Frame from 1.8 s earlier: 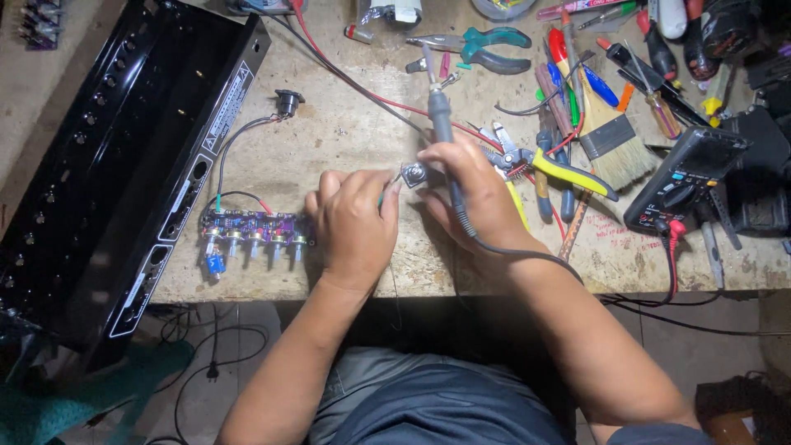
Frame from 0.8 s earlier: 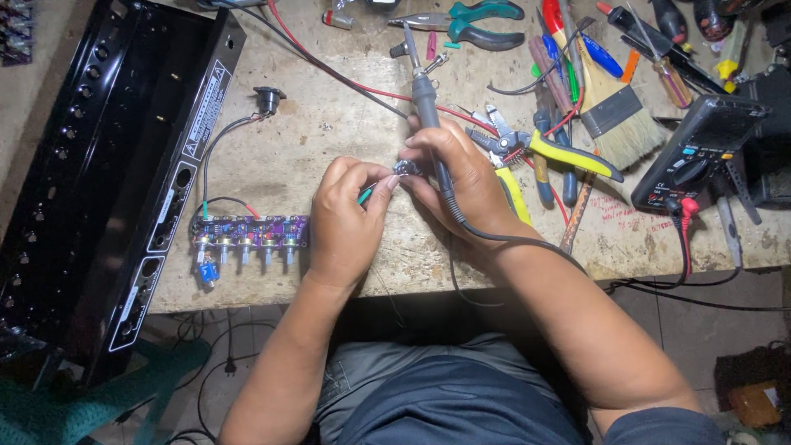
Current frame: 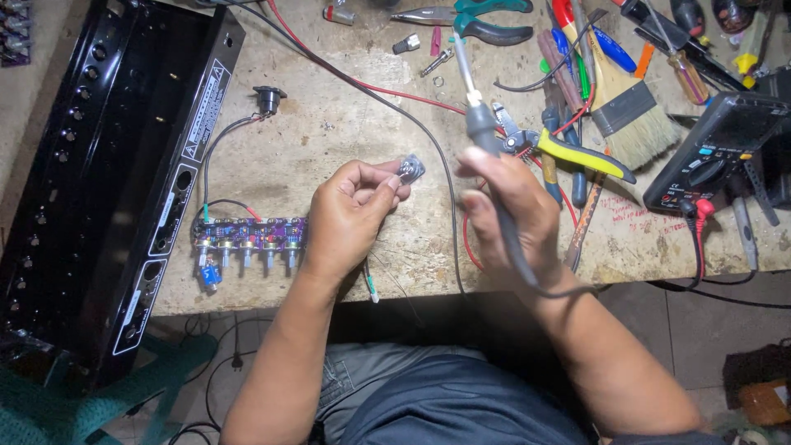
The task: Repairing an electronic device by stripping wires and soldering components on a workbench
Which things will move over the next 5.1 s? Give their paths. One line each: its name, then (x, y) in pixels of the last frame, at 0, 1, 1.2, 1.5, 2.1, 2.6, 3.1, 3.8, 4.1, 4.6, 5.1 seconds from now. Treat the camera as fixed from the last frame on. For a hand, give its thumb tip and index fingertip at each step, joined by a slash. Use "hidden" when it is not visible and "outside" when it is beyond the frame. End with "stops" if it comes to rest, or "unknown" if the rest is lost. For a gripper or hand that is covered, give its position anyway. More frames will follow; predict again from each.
grey soldering iron: (489, 151) (460, 246) (457, 247) (456, 249) (452, 249) (450, 250) (451, 251) (468, 247) (475, 247) outside outside
right hand: (461, 199)/(470, 162) (456, 268)/(457, 246) (452, 267)/(453, 248) (452, 272)/(450, 249) (462, 267)/(465, 243) (460, 269)/(465, 243) (463, 267)/(469, 242) (479, 267)/(486, 239) (483, 267)/(491, 237) outside outside

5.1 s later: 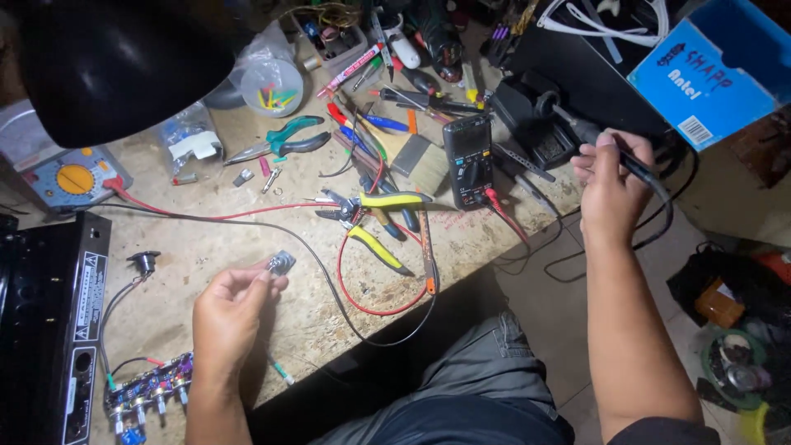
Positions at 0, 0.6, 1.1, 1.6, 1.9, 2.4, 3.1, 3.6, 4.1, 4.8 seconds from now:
grey soldering iron: (602, 141) (550, 129) stops
black XLR socket with short wire: (281, 262) (280, 262) (282, 285) (290, 293) (292, 294) (288, 282) (285, 273) (279, 287) (273, 294) (266, 307)
left hand: (269, 275)/(268, 279) (272, 276)/(268, 274) (274, 296)/(275, 288) (277, 297)/(273, 292) (282, 307)/(281, 301) (277, 313)/(272, 294) (261, 314)/(262, 307) (276, 314)/(270, 307) (269, 313)/(266, 304) (265, 321)/(257, 315)
right hand: (607, 139)/(604, 133) (541, 188)/(558, 173) (295, 295)/(281, 273) (297, 302)/(284, 286) (301, 300)/(288, 286) (309, 286)/(294, 284) (286, 283)/(276, 276) (281, 296)/(268, 289) (277, 301)/(261, 299) (278, 312)/(261, 303)

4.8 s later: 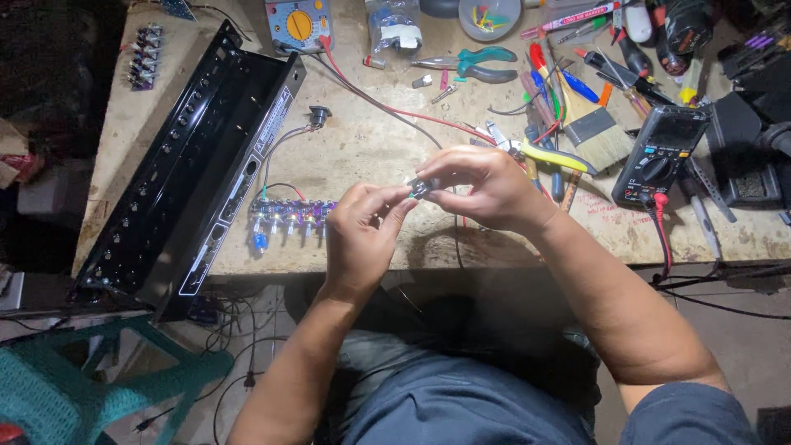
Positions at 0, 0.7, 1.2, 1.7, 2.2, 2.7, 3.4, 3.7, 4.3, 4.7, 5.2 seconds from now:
black XLR socket with short wire: (420, 187) (421, 190) (427, 191) (423, 184) (409, 206) (412, 207) (411, 204) (413, 203) (417, 190) (417, 183) (426, 183)
green lighter: (555, 100) (555, 100) (555, 100) (555, 100) hidden hidden (556, 97) (581, 67) (444, 244) (430, 238) (429, 243)
paintbrush with red-tipped wooden handle: (578, 110) (578, 110) (578, 110) (578, 110) hidden hidden (598, 97) stops
left hand: (414, 197)/(410, 189) (412, 196)/(412, 193) (409, 201)/(405, 197) (399, 204)/(403, 197) (389, 217)/(395, 213) (390, 229)/(395, 221) (398, 217)/(397, 218) (398, 219)/(397, 211) (394, 209)/(397, 206) (398, 207)/(398, 205) (403, 209)/(402, 207)
right hand: (427, 196)/(419, 180) (428, 202)/(423, 185) (434, 201)/(426, 181) (433, 190)/(428, 171) (529, 110)/(520, 91) (566, 105)/(569, 107) (547, 100)/(568, 99) (582, 80)/(580, 62) (447, 226)/(425, 241) (438, 201)/(410, 243) (429, 210)/(410, 227)

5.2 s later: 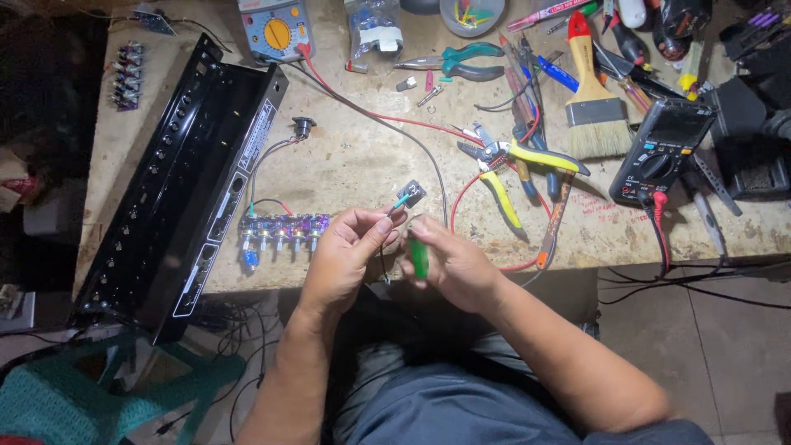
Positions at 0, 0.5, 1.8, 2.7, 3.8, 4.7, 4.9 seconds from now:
black XLR socket with short wire: (412, 193) (419, 194) (416, 194) (407, 193) (407, 189) (384, 174) (387, 173)
green lighter: (418, 255) (422, 234) (417, 237) (414, 237) (414, 238) (431, 235) (426, 230)
right hand: (415, 221)/(398, 239) (420, 213)/(407, 237) (417, 204)/(395, 227) (415, 206)/(394, 225) (414, 210)/(402, 227) (414, 205)/(412, 231) (410, 211)/(413, 230)

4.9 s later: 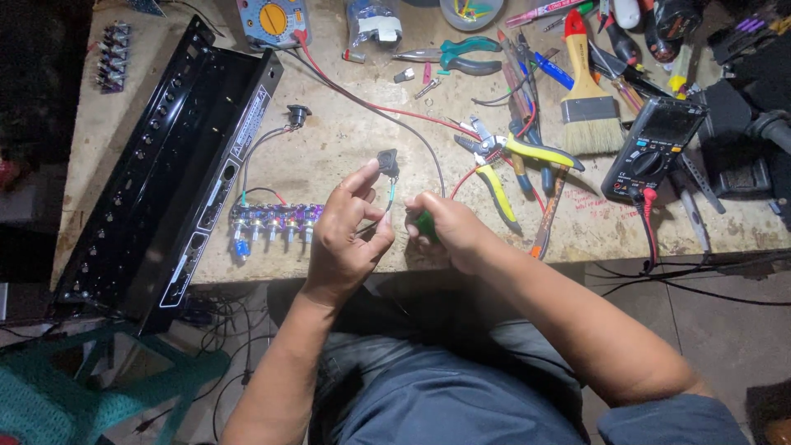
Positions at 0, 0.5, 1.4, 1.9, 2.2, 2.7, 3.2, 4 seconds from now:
black XLR socket with short wire: (388, 163) (393, 168) (394, 169) (396, 172) (396, 172) (391, 157) (404, 150) (360, 133)
green lighter: (424, 222) (412, 218) (415, 212) (415, 213) (413, 215) (475, 143) (437, 157) (437, 157)
left hand: (390, 217)/(381, 220) (396, 219)/(385, 223) (400, 222)/(388, 225) (398, 222)/(389, 224) (394, 214)/(387, 216) (364, 183)/(362, 187) (374, 176)/(373, 177) (351, 140)/(344, 147)
right hand: (408, 203)/(410, 223) (410, 196)/(403, 213) (410, 189)/(404, 206) (408, 190)/(402, 210) (410, 195)/(403, 217) (469, 150)/(467, 129) (415, 172)/(407, 127) (384, 227)/(374, 203)

